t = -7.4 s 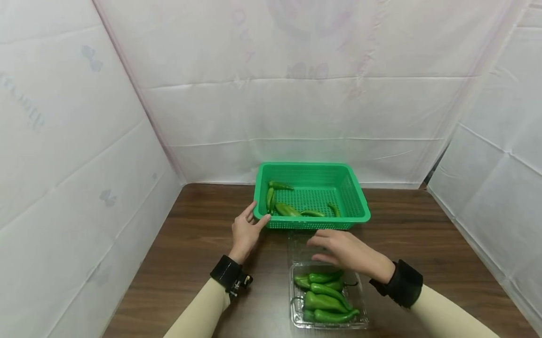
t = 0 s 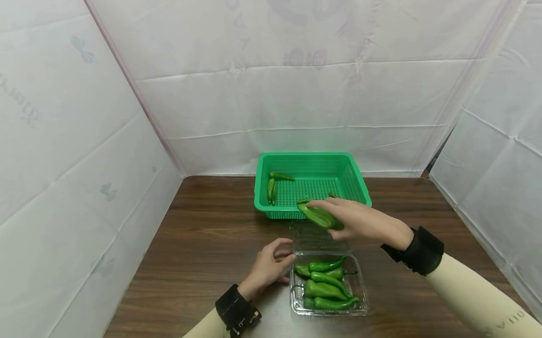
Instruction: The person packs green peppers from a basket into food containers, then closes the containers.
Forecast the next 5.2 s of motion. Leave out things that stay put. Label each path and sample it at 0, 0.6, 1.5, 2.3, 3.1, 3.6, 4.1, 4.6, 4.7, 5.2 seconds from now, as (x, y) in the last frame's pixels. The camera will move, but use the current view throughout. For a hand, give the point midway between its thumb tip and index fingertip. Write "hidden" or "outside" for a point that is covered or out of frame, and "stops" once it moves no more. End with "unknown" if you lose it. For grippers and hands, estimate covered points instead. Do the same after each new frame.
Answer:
large light-green pepper: (320, 217) (319, 232) (317, 275) (316, 282) stops
left hand: (289, 250) (290, 253) (290, 252) (290, 253) (290, 253) (290, 252) (290, 252) (290, 252) (290, 252) (278, 233)
right hand: (312, 221) (311, 236) (310, 277) (309, 287) (306, 293) stops

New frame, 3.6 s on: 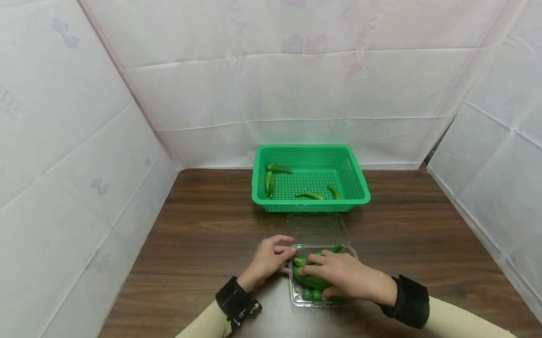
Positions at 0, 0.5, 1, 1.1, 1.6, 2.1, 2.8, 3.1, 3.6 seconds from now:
left hand: (289, 247) (289, 246) (289, 247) (289, 247) (277, 228) (261, 206) (250, 193) stops
right hand: (305, 290) (305, 290) (305, 289) (305, 289) (305, 290) (304, 289) (300, 263) (303, 239) (308, 203)

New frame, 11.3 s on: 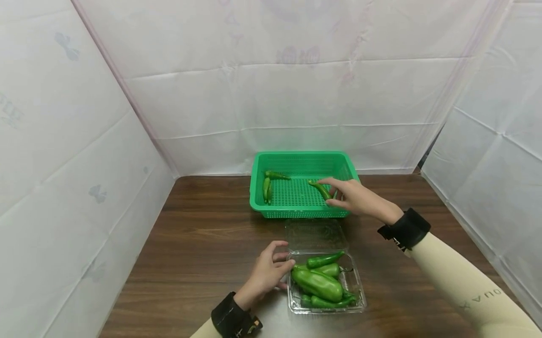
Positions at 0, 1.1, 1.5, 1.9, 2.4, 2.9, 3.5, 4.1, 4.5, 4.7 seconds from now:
slender curved green pepper: (322, 190) (338, 224) (341, 247) (342, 260) (342, 265) (342, 268) (344, 273) (345, 279) stops
right hand: (316, 195) (330, 222) (334, 241) (332, 248) (334, 251) (329, 250) (329, 254) (331, 259) stops

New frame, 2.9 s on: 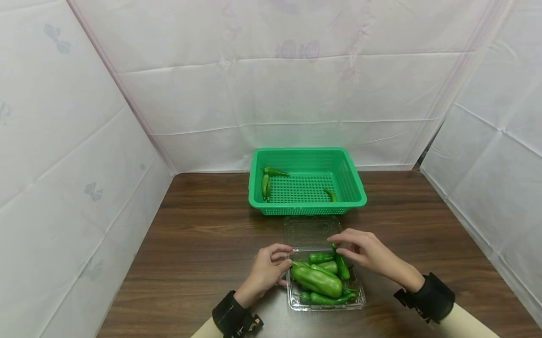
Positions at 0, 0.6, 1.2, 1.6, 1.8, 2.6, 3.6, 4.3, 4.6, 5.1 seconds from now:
slender curved green pepper: (342, 266) (344, 271) (345, 277) (345, 277) (345, 276) (342, 267) stops
left hand: (287, 258) (286, 258) (286, 257) (286, 257) (287, 257) (277, 248) (249, 202) (251, 193) stops
right hand: (329, 247) (329, 252) (331, 257) (331, 256) (331, 256) (329, 247) (326, 242) (324, 237) (322, 232) (320, 197)

